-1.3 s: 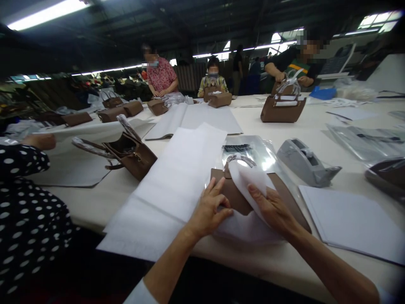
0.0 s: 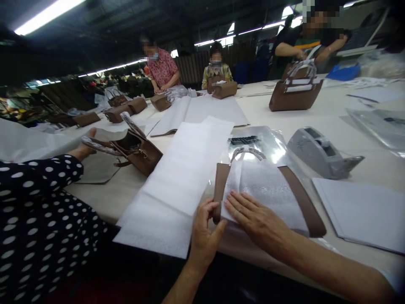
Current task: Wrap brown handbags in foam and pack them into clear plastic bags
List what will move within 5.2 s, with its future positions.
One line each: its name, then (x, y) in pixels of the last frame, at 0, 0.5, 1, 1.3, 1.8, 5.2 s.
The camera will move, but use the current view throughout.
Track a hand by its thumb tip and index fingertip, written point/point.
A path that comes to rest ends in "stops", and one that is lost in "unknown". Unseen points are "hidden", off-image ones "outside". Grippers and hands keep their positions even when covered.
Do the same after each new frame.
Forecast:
brown handbag: (266, 198) (262, 194) (259, 192) (255, 194) (254, 195) (259, 192)
left hand: (224, 221)/(218, 206) (222, 219)/(228, 211) (222, 220)/(228, 214) (224, 220)/(229, 215) (225, 219)/(230, 216) (223, 218)/(228, 212)
right hand: (241, 218)/(225, 206) (238, 221)/(223, 211) (310, 207)/(304, 196) (292, 217)/(296, 211) (290, 214)/(307, 221) unknown

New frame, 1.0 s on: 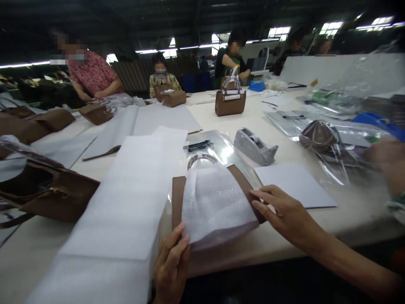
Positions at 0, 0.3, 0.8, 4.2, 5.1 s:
brown handbag: (215, 201) (212, 204) (211, 206) (215, 201) (205, 207)
right hand: (254, 203)/(249, 193) (245, 216)/(247, 209) (242, 214)/(255, 216) unknown

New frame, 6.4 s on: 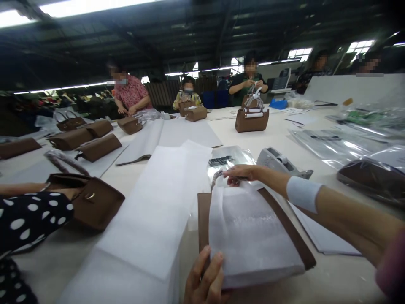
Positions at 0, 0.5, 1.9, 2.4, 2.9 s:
brown handbag: (250, 235) (262, 240) (270, 233) (272, 232) (262, 236)
white foam wrap sheet: (250, 235) (254, 240) (273, 240) (273, 241) (260, 243)
left hand: (227, 291)/(225, 277) (217, 281)/(212, 263) (233, 203)/(236, 205) (236, 202)/(233, 209) outside/(239, 255)
right hand: (223, 171)/(226, 175) (283, 187)/(287, 195) (268, 224)/(261, 229) (271, 244)/(266, 253) unknown

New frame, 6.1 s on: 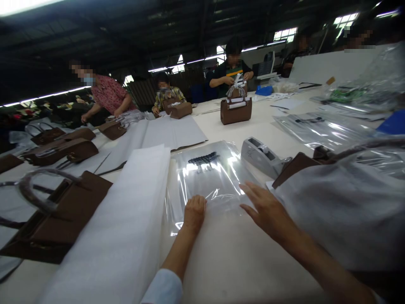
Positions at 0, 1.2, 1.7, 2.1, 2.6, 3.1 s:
brown handbag: (345, 211) (345, 211) (345, 211) (345, 211) (345, 211) outside
white foam wrap sheet: (345, 220) (345, 220) (345, 220) (345, 220) (345, 220) outside
clear plastic bag: (209, 179) (192, 161) (179, 164) (201, 193) (217, 210) (204, 224)
left hand: (206, 203)/(203, 204) (206, 200)/(208, 201) (206, 193)/(210, 192) (201, 198)/(203, 201) (214, 199)/(223, 191) (224, 195)/(222, 195)

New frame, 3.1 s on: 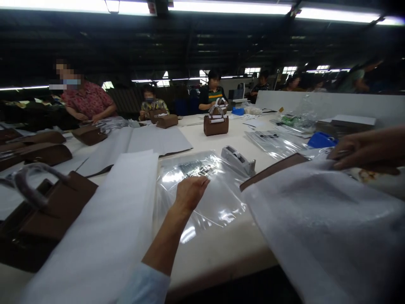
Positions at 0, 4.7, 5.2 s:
brown handbag: (329, 224) (202, 190) (202, 190)
white foam wrap sheet: (332, 232) (200, 191) (200, 191)

